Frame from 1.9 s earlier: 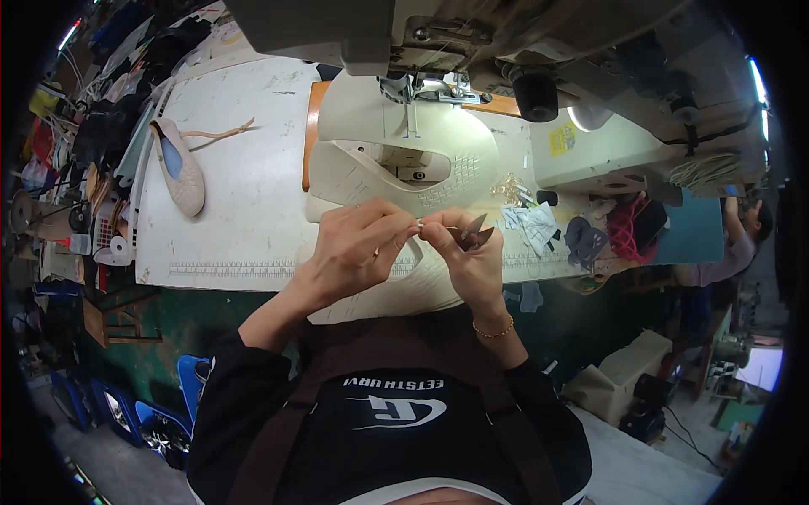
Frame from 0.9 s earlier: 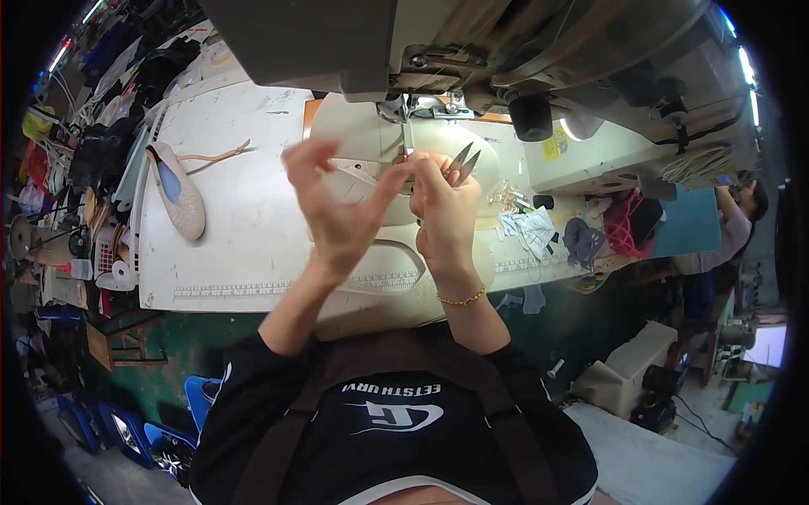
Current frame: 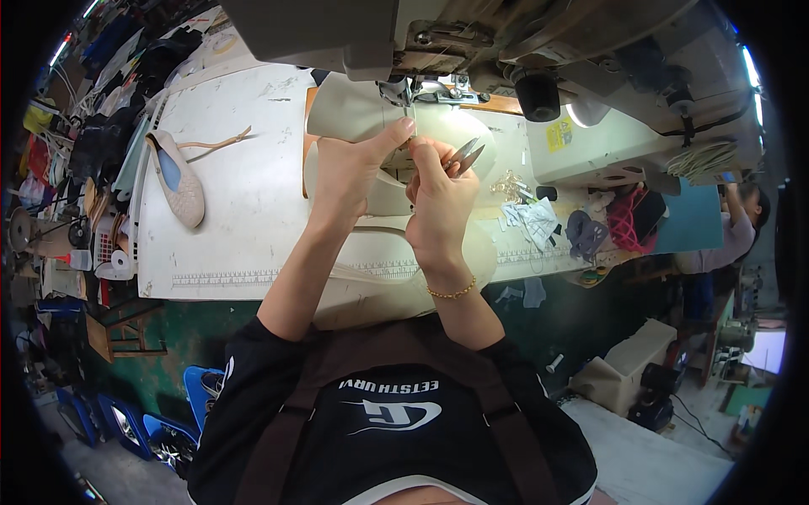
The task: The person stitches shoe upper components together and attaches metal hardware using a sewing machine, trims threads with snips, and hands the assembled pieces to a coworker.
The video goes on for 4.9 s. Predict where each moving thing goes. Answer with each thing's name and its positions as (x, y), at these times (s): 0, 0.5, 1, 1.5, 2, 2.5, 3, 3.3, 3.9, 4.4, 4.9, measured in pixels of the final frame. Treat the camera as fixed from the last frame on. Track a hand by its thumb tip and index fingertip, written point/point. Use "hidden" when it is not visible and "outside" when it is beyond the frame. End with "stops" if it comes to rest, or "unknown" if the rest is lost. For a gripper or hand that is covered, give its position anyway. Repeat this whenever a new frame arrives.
metal thread snips: (461, 158) (465, 160) hidden hidden hidden hidden hidden hidden (643, 192) (636, 192) (645, 191)
cream shoe upper: (423, 126) (424, 124) (431, 130) (429, 117) (430, 117) (432, 114) (413, 195) (394, 158) (399, 151) (401, 154) (392, 151)
small gold buckle with loop: (411, 143) (416, 143) (415, 145) (409, 122) (408, 119) (405, 115) hidden hidden hidden hidden hidden
left hand: (409, 122)/(398, 119) (411, 126)/(398, 113) (409, 136)/(398, 117) (398, 114)/(393, 113) (392, 112)/(396, 110) (375, 111)/(380, 114) (374, 64)/(372, 33) (362, 83)/(372, 72) (394, 108)/(398, 98) (392, 100)/(394, 92) (385, 105)/(391, 92)
right hand: (422, 139)/(416, 149) (432, 155)/(423, 149) (489, 132)/(484, 138) (488, 119)/(480, 119) (485, 121)/(477, 115) (483, 116)/(479, 117) (478, 105)/(482, 119) (495, 112)/(497, 110) (642, 172)/(651, 167) (639, 167)/(637, 176) (646, 163)/(645, 171)

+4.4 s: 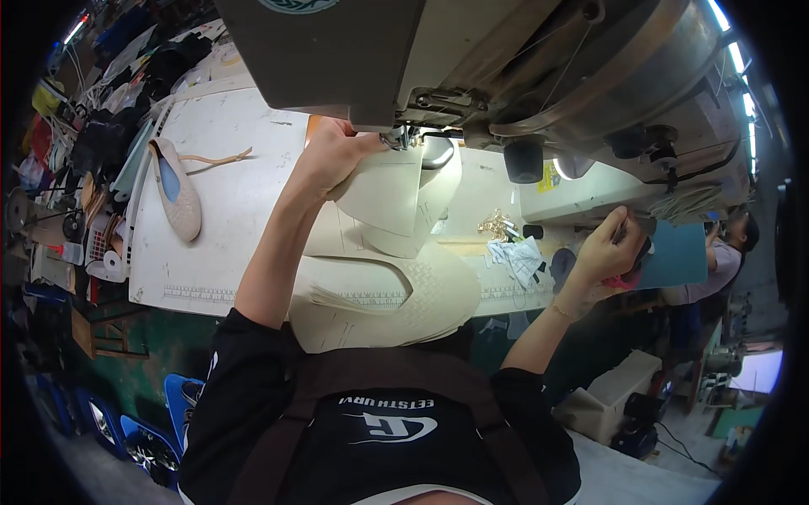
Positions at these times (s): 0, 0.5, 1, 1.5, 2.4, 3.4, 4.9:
metal thread snips: (619, 234) (628, 232) (488, 204) (503, 202) (481, 177) (404, 257) (451, 236)
cream shoe upper: (394, 196) (387, 192) (380, 184) (423, 174) hidden (250, 168) (250, 168)
cream shoe upper: (331, 240) (331, 240) (331, 240) (331, 240) (331, 240) (372, 237) (431, 184)
left hand: (389, 140)/(392, 132) (383, 144)/(389, 132) (381, 127)/(384, 114) (385, 165)/(383, 171) (342, 75)/(352, 72) (346, 247)/(330, 229) (396, 187)/(394, 175)
right hand: (624, 210)/(621, 218) (631, 205)/(629, 213) (472, 174)/(486, 152) (476, 184)/(488, 191) (493, 135)/(489, 142) (410, 254)/(408, 235) (420, 219)/(403, 211)

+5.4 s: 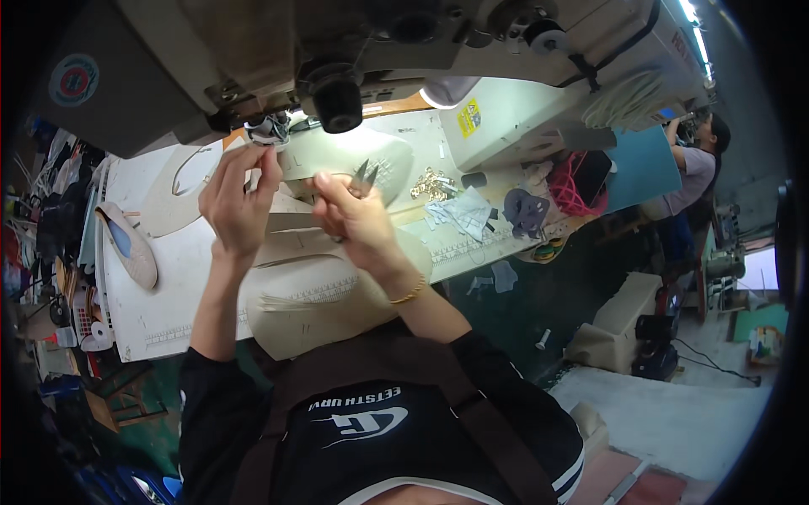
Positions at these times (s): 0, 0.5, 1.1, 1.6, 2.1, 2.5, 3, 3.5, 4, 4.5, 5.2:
metal thread snips: (363, 181) (450, 182) (477, 193) (492, 209) (427, 233) (401, 242) (400, 236) (382, 251) (377, 251) (368, 183) (349, 170)
small gold buckle with loop: hidden hidden hidden (454, 170) (372, 229) (348, 238) (353, 250) (335, 243) (325, 246) (307, 172) (297, 164)
left hand: (271, 156)/(266, 151) (419, 167)/(422, 162) (425, 176)/(423, 173) (445, 180)/(438, 175) (359, 246)/(358, 245) (334, 252)/(338, 249) (337, 264)/(343, 265) (328, 255)/(328, 258) (319, 253)/(319, 248) (279, 167)/(274, 162) (285, 150)/(285, 153)
right hand: (331, 176)/(321, 192) (451, 187)/(452, 179) (472, 183)/(476, 181) (477, 188)/(475, 188) (385, 229)/(390, 231) (360, 238)/(366, 240) (362, 249)/(368, 248) (340, 244)/(342, 238) (334, 246)/(338, 246) (309, 184)/(311, 191) (306, 167)/(303, 171)

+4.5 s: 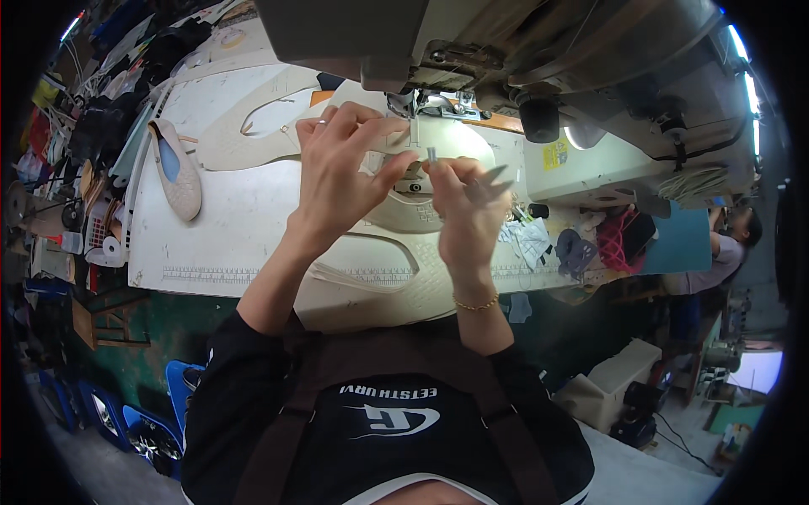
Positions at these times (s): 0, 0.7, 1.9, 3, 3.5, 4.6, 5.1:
metal thread snips: (485, 187) (460, 168) (509, 176) hidden hidden hidden (637, 211)
cream shoe upper: (432, 136) (424, 134) (428, 140) (433, 132) (433, 132) (389, 166) (391, 163)
small gold buckle with loop: (430, 157) (412, 145) (416, 153) (414, 129) (412, 126) hidden hidden
left hand: (399, 142)/(397, 136) (408, 128)/(401, 131) (413, 146)/(404, 133) (401, 123)/(393, 126) (394, 117)/(385, 125) (391, 117)/(394, 114) (391, 114)/(393, 103)
right hand: (429, 168)/(426, 176) (420, 151)/(414, 154) (488, 149)/(496, 145) (489, 135)/(494, 146) (488, 136)/(491, 155) (491, 147)/(490, 141) (639, 184)/(642, 189)

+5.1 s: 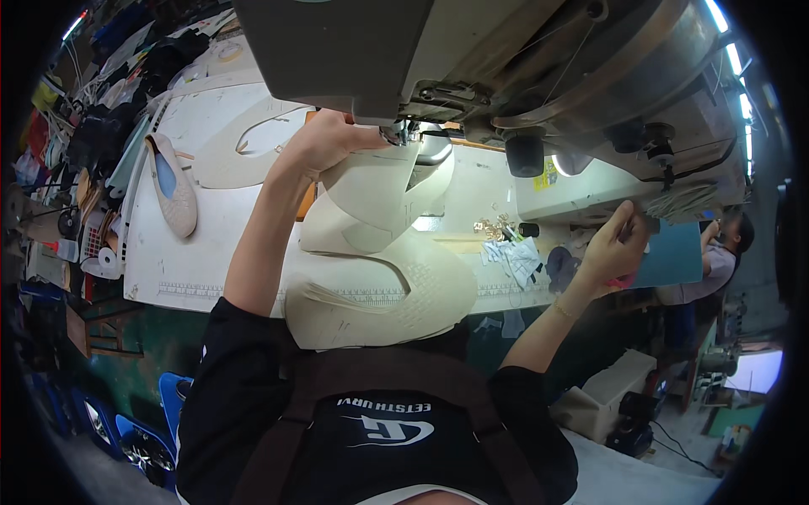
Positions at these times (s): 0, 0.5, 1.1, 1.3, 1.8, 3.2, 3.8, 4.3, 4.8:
metal thread snips: (626, 230) (620, 230) (625, 231) (600, 251) (437, 204) (476, 205) hidden hidden (499, 200)
cream shoe upper: (384, 187) (385, 188) (383, 190) (383, 185) (369, 170) (411, 183) (400, 186) (396, 181) (415, 178)
left hand: (385, 139)/(386, 127) (386, 142)/(389, 128) (385, 144)/(388, 128) (383, 141)/(385, 124) (374, 115)/(381, 96) (388, 147)/(392, 138) (388, 145)/(391, 136) (394, 147)/(395, 135) (390, 153)/(389, 138)
right hand: (628, 204)/(632, 208) (623, 207)/(619, 219) (631, 207)/(627, 215) (606, 215)/(600, 212) (426, 170)/(429, 142) (444, 190)/(469, 167) (427, 173)/(433, 162) (424, 171)/(424, 158) (473, 186)/(477, 196)

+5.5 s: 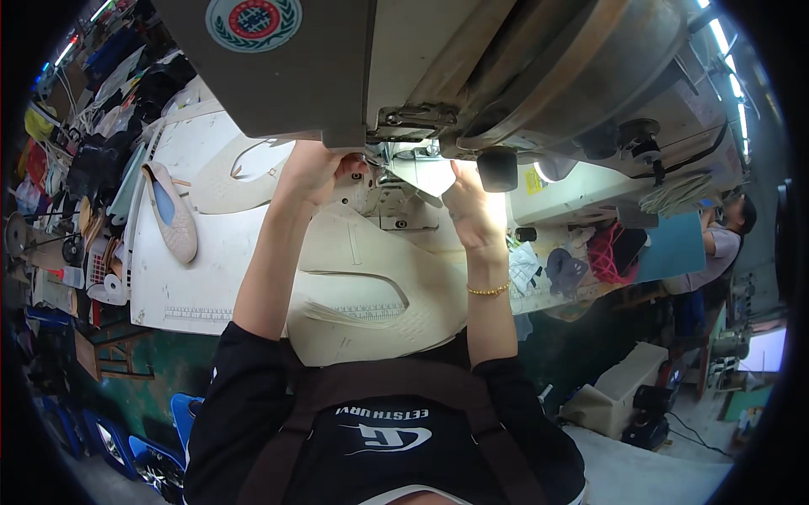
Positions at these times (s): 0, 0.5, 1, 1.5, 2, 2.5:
metal thread snips: hidden hidden (666, 306) (724, 307) (679, 310) (393, 258)
cream shoe upper: (420, 174) (342, 177) (248, 187) stops
left hand: (352, 139)/(360, 127) (321, 94)/(326, 92) (221, 194)/(234, 199) (212, 394)/(210, 346) (268, 405)/(263, 368) (335, 247)/(310, 214)
right hand: (456, 165)/(454, 172) (507, 174)/(498, 169) unknown

